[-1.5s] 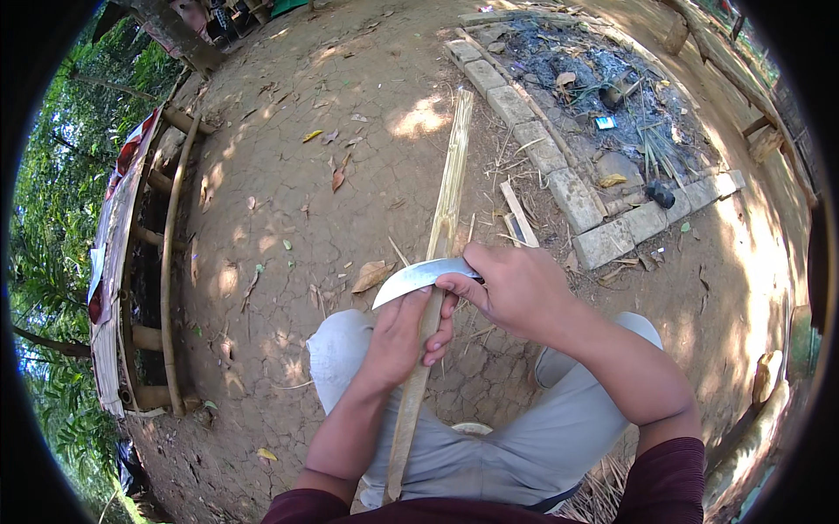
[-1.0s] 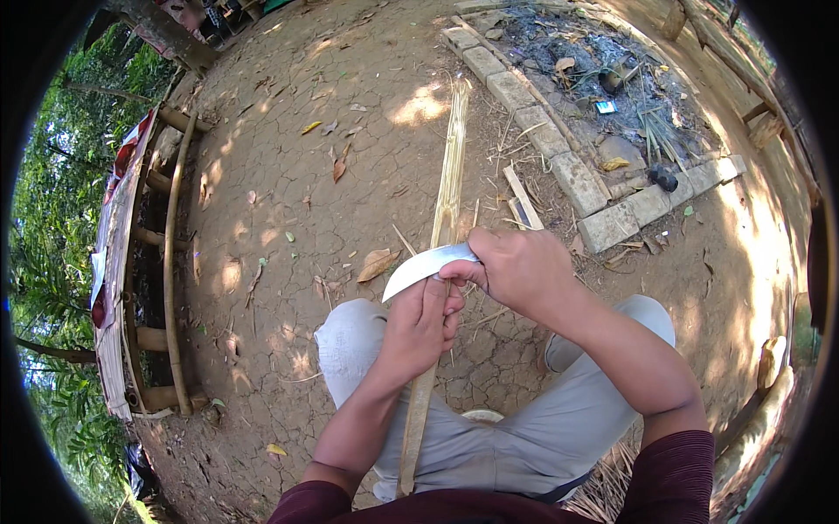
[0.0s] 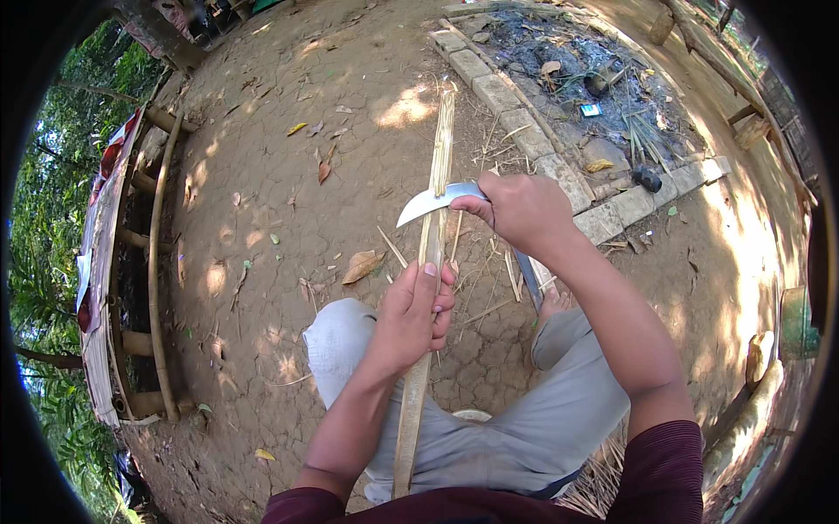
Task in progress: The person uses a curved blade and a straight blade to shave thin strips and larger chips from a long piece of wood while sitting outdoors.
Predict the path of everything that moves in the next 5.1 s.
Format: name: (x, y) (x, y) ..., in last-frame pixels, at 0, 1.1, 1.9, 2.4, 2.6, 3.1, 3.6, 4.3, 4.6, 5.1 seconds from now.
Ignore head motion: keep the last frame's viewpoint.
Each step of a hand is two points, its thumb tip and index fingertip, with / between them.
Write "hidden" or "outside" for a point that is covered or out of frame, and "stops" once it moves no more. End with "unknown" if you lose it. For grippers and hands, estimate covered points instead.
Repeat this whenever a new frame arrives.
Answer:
curved knife with wooden handle: (459, 193) (486, 128) (455, 213) (432, 236) (448, 204) (445, 212) (437, 216) (466, 171) (435, 221) (482, 164)
long bamboo strip with one dark side: (426, 282) (456, 302) (425, 305) (416, 297) (420, 296) (409, 293) (412, 305) (405, 306) (418, 308) (426, 326)
left hand: (430, 262)/(451, 279) (463, 321)/(470, 330) (430, 305)/(441, 317) (417, 302)/(426, 315) (419, 295)/(432, 312) (410, 286)/(428, 302) (413, 291)/(431, 307) (404, 296)/(428, 313) (417, 305)/(436, 319) (431, 314)/(443, 331)
right hand: (456, 205)/(498, 202) (500, 134)/(526, 170) (452, 221)/(486, 224) (431, 250)/(463, 239) (442, 216)/(476, 210) (454, 236)/(468, 231) (444, 238)/(472, 235) (480, 184)/(512, 214) (441, 236)/(483, 241) (481, 188)/(515, 202)

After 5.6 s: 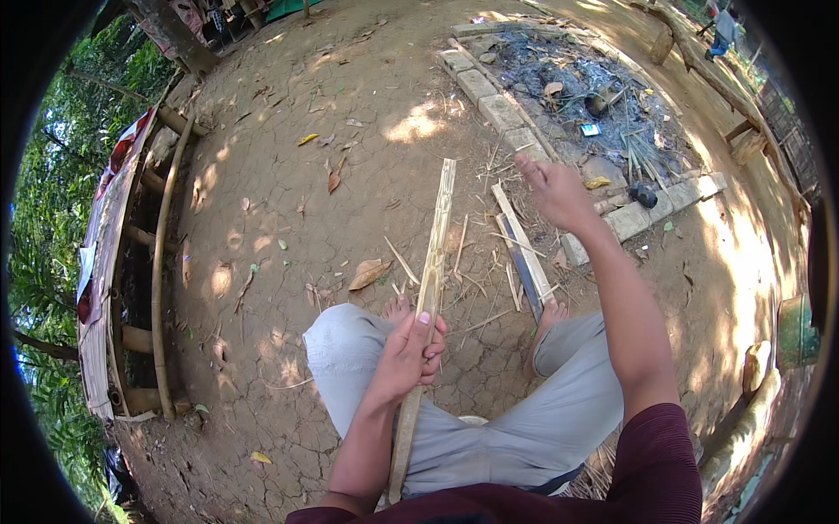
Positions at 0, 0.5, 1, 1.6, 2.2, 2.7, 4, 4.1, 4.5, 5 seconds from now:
curved knife with wooden handle: (513, 152) (456, 251) (500, 169) (462, 195) (508, 117) (453, 222) (450, 170) (443, 164) (451, 178) (440, 192)
long bamboo strip with one dark side: (425, 322) (425, 319) (421, 314) (415, 318) (415, 323) (411, 317) (367, 247) (346, 225) (438, 234) (411, 242)
left hand: (422, 313)/(442, 331) (420, 319)/(441, 340) (409, 302)/(431, 314) (402, 301)/(421, 329) (402, 307)/(428, 343) (403, 303)/(423, 333) (349, 201)/(384, 217) (325, 164)/(361, 179) (430, 176)/(466, 206) (405, 183)/(437, 215)
right hand: (516, 160)/(541, 197) (462, 266)/(495, 254) (510, 191)/(534, 223) (467, 210)/(501, 213) (516, 136)/(535, 163) (460, 233)/(493, 228) (453, 184)/(483, 209) (452, 172)/(480, 202) (454, 194)/(450, 212) (437, 203)/(430, 216)

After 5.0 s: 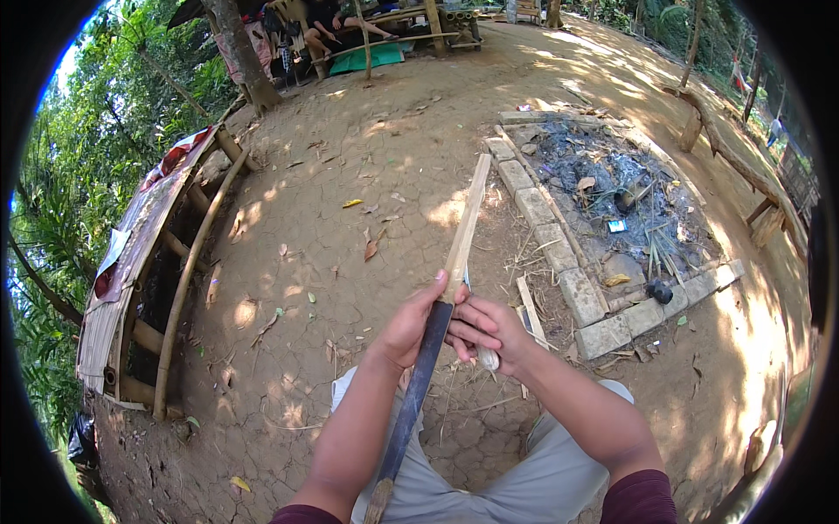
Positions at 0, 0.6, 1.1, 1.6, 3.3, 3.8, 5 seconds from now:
curved knife with wooden handle: (468, 286) (467, 290) (469, 301) (455, 309) (462, 315) (457, 316) (525, 282)
long bamboo strip with one dark side: (437, 325) (429, 335) (426, 332) (429, 332) (435, 350) (430, 348) (462, 338)
left hand: (440, 273)/(462, 306) (434, 277)/(457, 310) (429, 272)/(449, 300) (460, 296)/(457, 313) (469, 295)/(468, 315) (465, 297)/(464, 318) (471, 294)/(479, 301)
right hand: (464, 295)/(456, 306) (464, 306)/(455, 329) (462, 311)/(452, 330) (464, 310)/(488, 292) (585, 270)/(594, 245) (560, 239)/(537, 221) (537, 287)/(526, 281)

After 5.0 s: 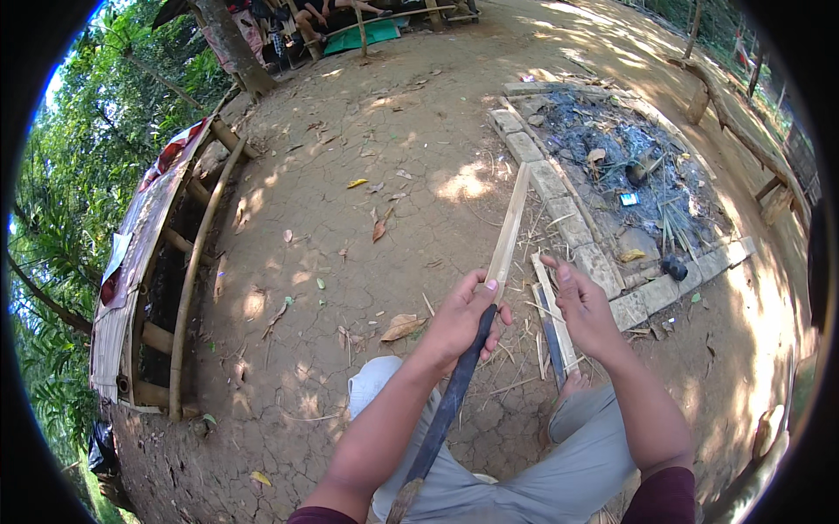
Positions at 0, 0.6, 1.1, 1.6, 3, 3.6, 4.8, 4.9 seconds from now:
curved knife with wooden handle: (547, 265) (511, 299) (512, 301) (514, 309) (518, 293) (604, 215) (498, 299) (496, 302)
long bamboo strip with one dark side: (482, 327) (483, 328) (493, 328) (500, 330) (487, 339) (473, 328) (473, 340) (474, 341)
left hand: (490, 280)/(499, 287) (488, 292)/(502, 288) (500, 325)/(502, 300) (517, 334)/(511, 301) (501, 305)/(509, 314) (480, 287)/(482, 296) (483, 307)/(484, 325) (484, 311)/(486, 318)
right hand: (560, 270)/(546, 263) (499, 309)/(531, 314) (503, 312)/(529, 329) (503, 324)/(534, 331) (516, 302)/(541, 318) (593, 196)/(579, 218) (482, 315)/(523, 317) (482, 319)/(521, 319)

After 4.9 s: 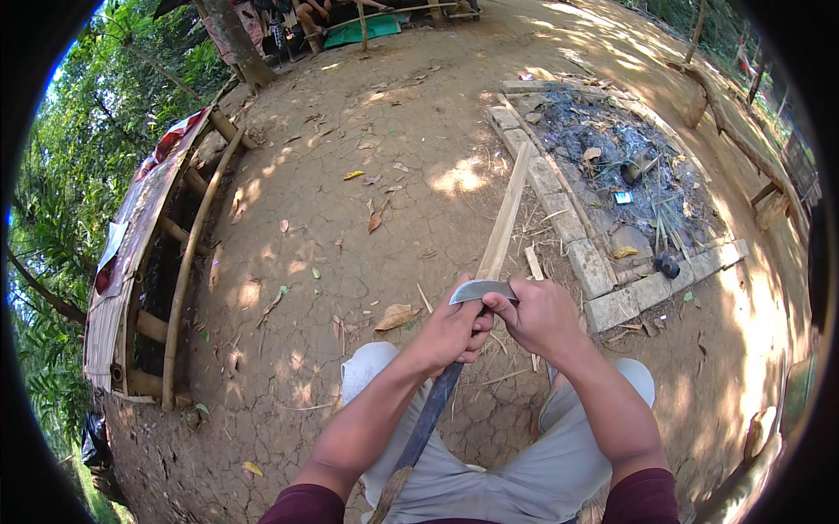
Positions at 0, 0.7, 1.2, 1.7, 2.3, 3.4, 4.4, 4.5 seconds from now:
curved knife with wooden handle: (494, 288) (506, 250) (509, 253) (518, 255) (553, 209) (588, 208) (596, 196) (595, 198)
long bamboo strip with one dark side: (472, 325) (461, 324) (462, 329) (453, 335) (470, 352) (449, 341) (464, 351) (461, 344)
left hand: (482, 295)/(485, 303) (480, 285)/(487, 300) (482, 292)/(486, 308) (467, 297)/(477, 315) (487, 316)/(489, 334) (463, 310)/(471, 328) (485, 319)/(489, 339) (472, 308)/(479, 326)
right hand: (480, 303)/(518, 306) (493, 262)/(530, 278) (501, 263)/(534, 269) (529, 260)/(547, 289) (558, 223)/(571, 250) (577, 215)/(582, 257) (592, 207)/(598, 239) (591, 206)/(595, 244)

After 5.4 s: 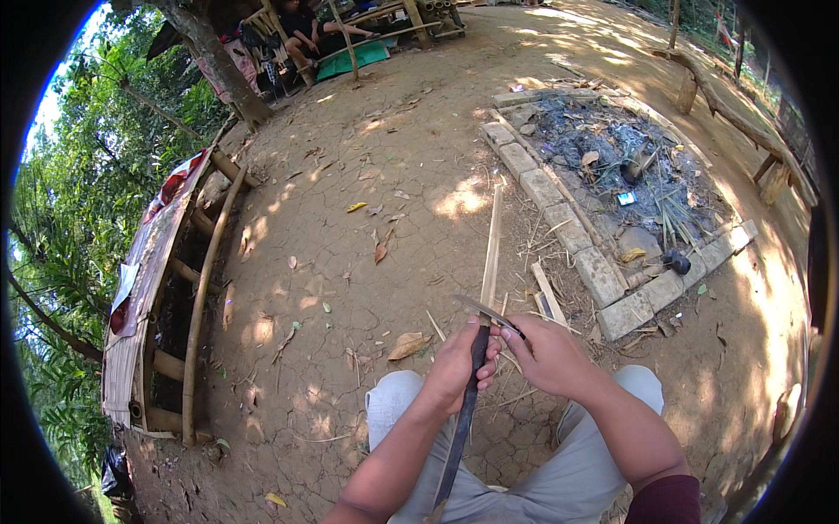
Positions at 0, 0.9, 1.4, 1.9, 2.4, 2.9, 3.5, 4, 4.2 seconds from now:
long bamboo strip with one dark side: (480, 346) (493, 357) (482, 359) (480, 354) stops
left hand: (470, 315)/(496, 331) (493, 324)/(505, 343) (483, 328)/(491, 357) (485, 325)/(501, 342) (485, 325)/(500, 334) (487, 324)/(499, 333) (487, 322)/(497, 333) (486, 324)/(498, 336) (485, 326)/(497, 340)
right hand: (508, 332)/(502, 322) (499, 327)/(519, 346) (489, 332)/(514, 349) (494, 326)/(515, 342) stops

